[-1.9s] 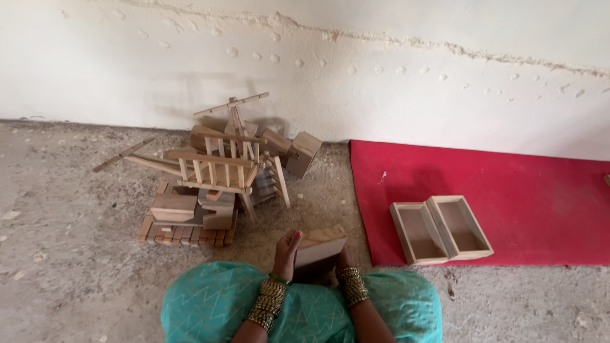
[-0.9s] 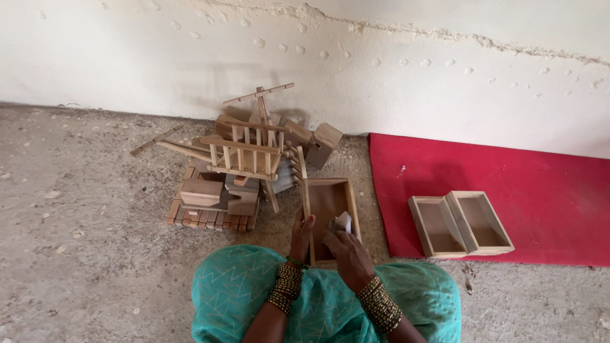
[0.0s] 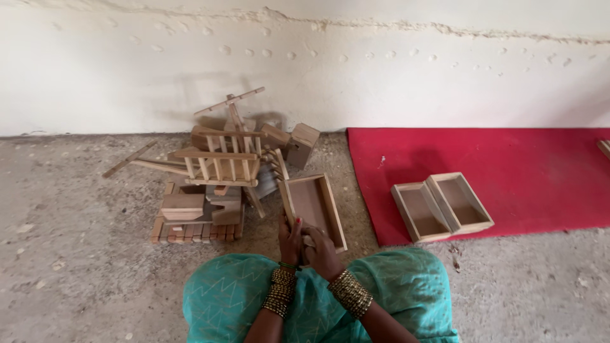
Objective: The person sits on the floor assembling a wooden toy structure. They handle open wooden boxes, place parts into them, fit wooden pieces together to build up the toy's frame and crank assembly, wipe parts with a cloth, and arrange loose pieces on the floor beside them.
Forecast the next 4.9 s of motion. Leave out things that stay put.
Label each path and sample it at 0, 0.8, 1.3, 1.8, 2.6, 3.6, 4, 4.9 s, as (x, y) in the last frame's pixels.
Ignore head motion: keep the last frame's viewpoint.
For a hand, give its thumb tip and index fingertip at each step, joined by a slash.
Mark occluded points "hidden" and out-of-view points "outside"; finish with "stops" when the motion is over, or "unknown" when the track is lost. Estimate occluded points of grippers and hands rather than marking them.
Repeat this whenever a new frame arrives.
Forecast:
open rectangular wooden box: (314, 212) (409, 197) (423, 204) stops
small pale wiping cloth: (308, 242) (401, 217) (416, 217) (422, 211) (416, 212) (329, 214) (318, 193) (325, 204)
wooden toy bullock cart with railed sides: (222, 160) (222, 160) (222, 160) (222, 160) (225, 164) (311, 191) (325, 198) (328, 202)
left hand: (297, 218)/(287, 203) (314, 226)/(306, 206) (313, 230)/(306, 212) (240, 181)/(218, 174) (260, 178)/(255, 175) (301, 231)/(299, 214) (309, 233)/(310, 221) (309, 234)/(313, 223)
right hand: (308, 246)/(303, 231) (398, 214)/(398, 205) (412, 215)/(415, 208) (415, 202)/(418, 200) (407, 204)/(412, 199) (333, 225)/(332, 213) (316, 220)/(311, 201) (310, 229)/(311, 208)

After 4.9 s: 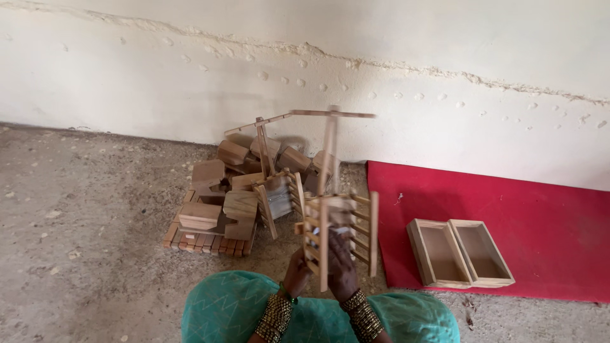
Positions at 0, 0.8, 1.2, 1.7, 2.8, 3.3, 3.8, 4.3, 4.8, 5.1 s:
small pale wiping cloth: (337, 233) (366, 197) (396, 175) (366, 195) (385, 210) (358, 238) (399, 219) (379, 226) (330, 252) (339, 241)
wooden toy bullock cart with railed sides: (340, 232) (359, 250) (358, 256) (343, 235) (340, 236) (321, 219) (358, 258) (327, 253) (315, 250) (308, 235)
left hand: (317, 262)/(322, 251) (332, 269)/(334, 253) (330, 269)/(334, 258) (318, 255)/(322, 246) (316, 256)/(318, 240) (305, 250)/(308, 238) (302, 244)/(324, 235) (290, 235)/(302, 229) (286, 235)/(293, 226) (277, 236)/(283, 229)
right hand: (319, 256)/(323, 236) (369, 202)/(372, 193) (396, 169)/(393, 165) (369, 186)/(368, 185) (374, 209)/(382, 210) (351, 229)/(360, 231) (394, 216)/(387, 214) (370, 221)/(370, 217) (328, 236)/(329, 211) (323, 259)/(316, 245)

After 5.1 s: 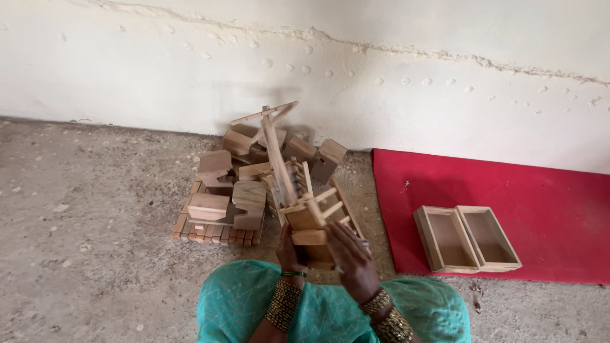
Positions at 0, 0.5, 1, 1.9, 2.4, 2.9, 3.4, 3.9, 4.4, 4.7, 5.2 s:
small pale wiping cloth: (351, 229) (361, 214) (336, 234) (362, 204) (360, 236) (421, 201) (384, 195) (350, 191) (325, 184) (364, 192) (366, 214)
wooden toy bullock cart with railed sides: (317, 224) (319, 218) (316, 212) (323, 224) (330, 252) (432, 188) (457, 177) (459, 184) stops
wooden toy bullock cart with grey bed: (286, 185) (286, 185) (286, 185) (286, 185) (286, 185) (286, 185) (286, 185) (286, 185) (300, 185) (335, 203) (331, 218)
left hand: (286, 226)/(291, 218) (303, 229)/(302, 217) (302, 226)/(291, 210) (295, 228)/(297, 216) (280, 228)/(297, 220) (303, 224)/(301, 220) (302, 234)/(300, 230) (313, 225)/(314, 220) (292, 215)/(276, 208) (314, 219)/(310, 208) (306, 232)/(316, 223)
right hand: (335, 247)/(328, 233) (355, 216)/(370, 203) (341, 231)/(340, 225) (363, 205)/(359, 196) (351, 242)/(351, 220) (420, 196)/(420, 195) (449, 185)/(448, 179) (349, 185)/(350, 181) (314, 187)/(321, 185) (355, 196)/(357, 195) (368, 208)/(367, 194)

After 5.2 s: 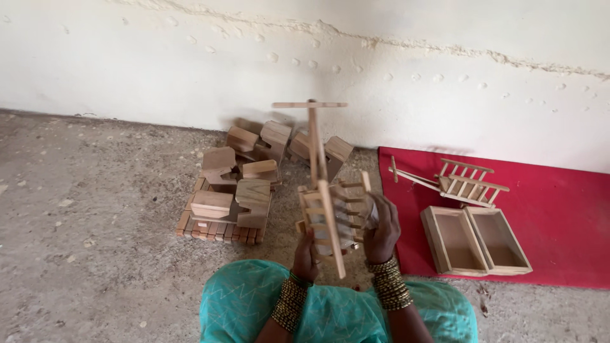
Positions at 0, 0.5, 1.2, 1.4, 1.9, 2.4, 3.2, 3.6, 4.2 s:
small pale wiping cloth: (372, 215) (336, 223) (336, 219) (352, 182) (375, 175) (352, 194) (373, 190) (381, 205) (372, 252)
wooden toy bullock cart with grey bed: (336, 219) (332, 217) (339, 223) (358, 232) (365, 251) (359, 248) (346, 249) (341, 238) (324, 227)
left hand: (310, 232)/(321, 222) (297, 228)/(316, 226) (304, 231)/(316, 219) (324, 242)/(332, 228) (334, 250)/(338, 229) (328, 248)/(331, 227) (322, 240)/(322, 227) (315, 238)/(317, 224) (303, 230)/(303, 221)
right hand: (374, 210)/(374, 195) (314, 250)/(313, 226) (327, 245)/(334, 222) (337, 209)/(348, 185) (369, 186)/(374, 167) (347, 204)/(354, 193) (352, 204)/(357, 201) (382, 213)/(384, 201) (369, 257)/(370, 245)

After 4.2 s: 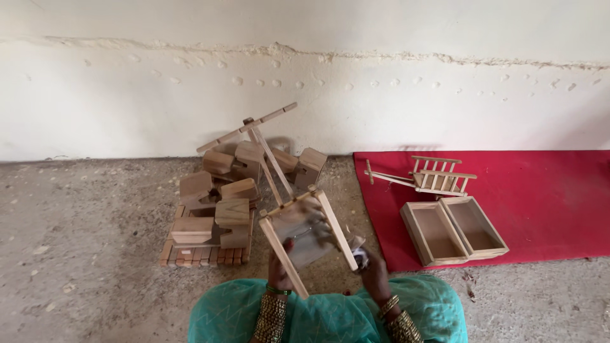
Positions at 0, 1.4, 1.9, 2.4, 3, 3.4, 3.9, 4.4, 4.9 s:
small pale wiping cloth: (358, 255) (316, 247) (344, 246) (316, 251) (321, 248) (338, 259) (333, 257) (382, 246) (421, 247)
wooden toy bullock cart with grey bed: (307, 236) (313, 240) (315, 238) (307, 235) (303, 240) (304, 243) (306, 230) (342, 230) (378, 232)
left hand: (288, 243)/(287, 234) (287, 242)/(306, 237) (274, 243)/(288, 232) (278, 242)/(297, 242) (269, 242)/(290, 244) (282, 241)/(295, 241) (319, 261)/(316, 262) (350, 273)/(363, 246) (340, 272)/(347, 251)
right hand: (356, 260)/(356, 248) (314, 261)/(315, 244) (342, 235)/(349, 226) (308, 254)/(308, 244) (334, 248)/(324, 231) (332, 257)/(337, 247) (319, 254)/(326, 256) (370, 244)/(367, 252) (405, 240)/(406, 244)

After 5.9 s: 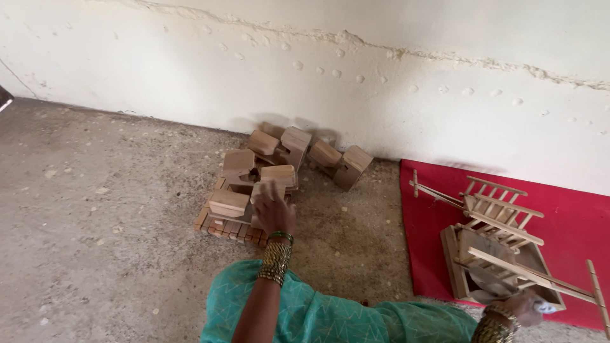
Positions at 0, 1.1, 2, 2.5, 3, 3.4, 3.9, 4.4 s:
small pale wiping cloth: (543, 306) (414, 264) (349, 252) (359, 251) (369, 250) (376, 249) hidden hidden
notched wooden block stand: (246, 206) (356, 248) (348, 241) (352, 246) (348, 242) (352, 246) (352, 236) (349, 243)
left hand: (293, 204)/(270, 181) (370, 269)/(347, 223) (367, 279)/(341, 231) (368, 283)/(353, 235) (353, 245)/(358, 245) (356, 243)/(357, 244) (318, 228)/(331, 228) (326, 224)/(325, 249)
right hand: (531, 282)/(535, 287) (433, 250)/(420, 249) (353, 245)/(355, 223) (367, 249)/(369, 233) (350, 264)/(358, 244) (377, 246)/(371, 241) (343, 232)/(340, 224) (367, 247)/(366, 239)

